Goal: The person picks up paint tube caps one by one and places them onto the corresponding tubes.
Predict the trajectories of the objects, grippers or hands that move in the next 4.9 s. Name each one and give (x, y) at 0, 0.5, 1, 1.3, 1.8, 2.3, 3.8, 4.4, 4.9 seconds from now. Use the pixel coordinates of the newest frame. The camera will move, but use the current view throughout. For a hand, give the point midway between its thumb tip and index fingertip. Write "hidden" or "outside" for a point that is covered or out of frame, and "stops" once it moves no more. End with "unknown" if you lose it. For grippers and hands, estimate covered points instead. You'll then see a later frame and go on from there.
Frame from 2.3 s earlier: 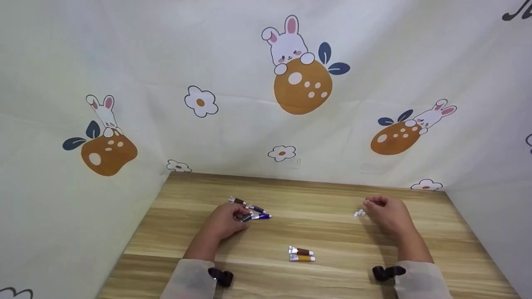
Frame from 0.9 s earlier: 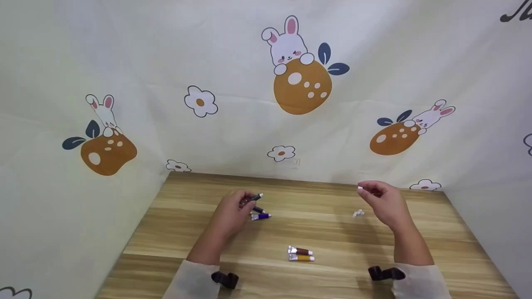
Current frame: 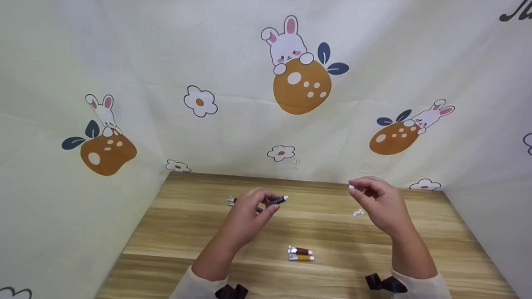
dark teal paint tube: (277, 200) (284, 206) (293, 214) (298, 219) (301, 222) (303, 224) (302, 223) stops
small white tube cap: (352, 188) (344, 194) (335, 206) (329, 214) (323, 221) (317, 224) (316, 221) (314, 216) (314, 216)
left hand: (276, 206) (284, 211) (293, 219) (298, 224) (301, 227) (303, 229) (303, 227) (301, 224) (302, 223)
right hand: (346, 189) (339, 196) (329, 209) (322, 217) (317, 226) (313, 228) (312, 225) (310, 220) (311, 221)

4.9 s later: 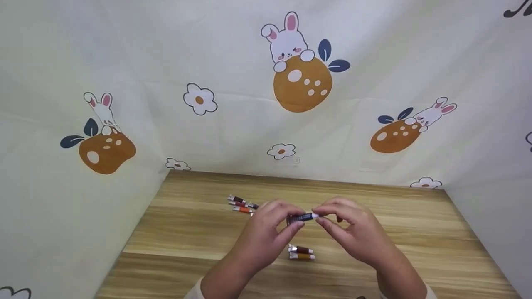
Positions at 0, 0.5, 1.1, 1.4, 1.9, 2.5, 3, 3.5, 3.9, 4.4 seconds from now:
dark teal paint tube: (302, 218) (303, 218) (303, 214) (304, 224) (299, 233) (296, 240) stops
small white tube cap: (315, 215) (315, 215) (314, 211) (314, 222) (309, 232) (304, 240) stops
left hand: (302, 221) (302, 223) (300, 221) (299, 229) (295, 238) (289, 244) (290, 244) (290, 243) (282, 231) (264, 218)
right hand: (311, 219) (311, 219) (318, 207) (334, 194) (352, 192) (352, 208) (353, 213) (356, 213) stops

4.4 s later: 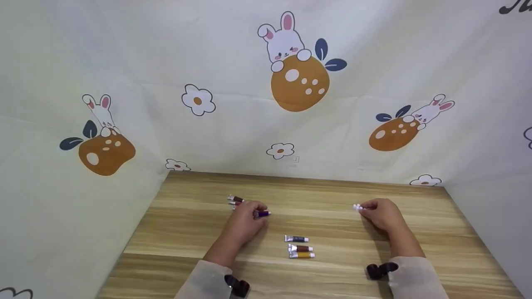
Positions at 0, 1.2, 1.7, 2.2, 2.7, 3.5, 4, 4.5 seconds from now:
purple paint tube: (263, 213) (263, 218) (263, 217) (259, 207) (262, 196) (280, 197) (290, 204) (301, 215)
small white tube cap: hidden (367, 204) (364, 196) (362, 190) (357, 185) (350, 186) (345, 195) (336, 212)
left hand: (264, 218) (263, 222) (259, 221) (256, 210) (259, 200) (279, 200) (289, 208) (299, 219)
right hand: (357, 212) (363, 208) (360, 199) (356, 192) (351, 186) (345, 188) (340, 197) (332, 215)

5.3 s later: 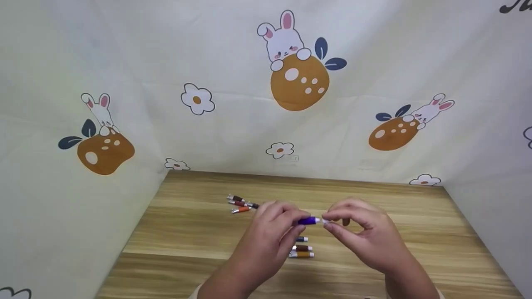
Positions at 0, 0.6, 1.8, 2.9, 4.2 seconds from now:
small white tube cap: (325, 221) (321, 223) (320, 220) (318, 217) (317, 214)
right hand: (321, 225) (319, 228) (318, 223) (317, 220) (313, 217)

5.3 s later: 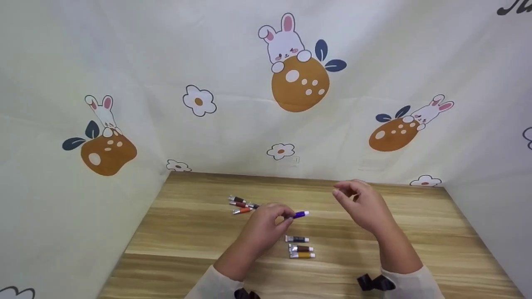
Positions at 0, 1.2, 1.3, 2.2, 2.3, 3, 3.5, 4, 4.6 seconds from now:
purple paint tube: (298, 214) (292, 233) stops
small white tube cap: (307, 213) (299, 233) stops
left hand: (292, 222) (284, 237) (284, 237) (285, 238) (285, 238) (279, 230) (264, 215) (255, 211) (250, 211)
right hand: (329, 193) (354, 196) (354, 198) (353, 209) (353, 209) (355, 209) (358, 207) (360, 205) (361, 198)

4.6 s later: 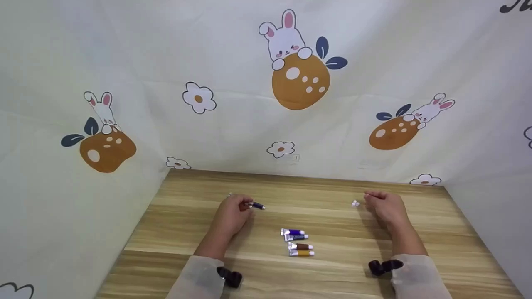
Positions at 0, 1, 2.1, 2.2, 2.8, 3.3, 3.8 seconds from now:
orange paint tube: hidden (242, 208) (243, 203) (244, 202) (251, 196) (257, 191) (263, 189)
small white tube cap: (366, 194) (362, 188) (359, 180) (358, 180) (355, 179) (354, 182) (356, 187)
left hand: (249, 208) (243, 212) (242, 206) (242, 205) (247, 200) (253, 195) (260, 193)
right hand: (361, 197) (356, 189) (353, 182) (353, 181) (350, 180) (351, 182) (352, 189)

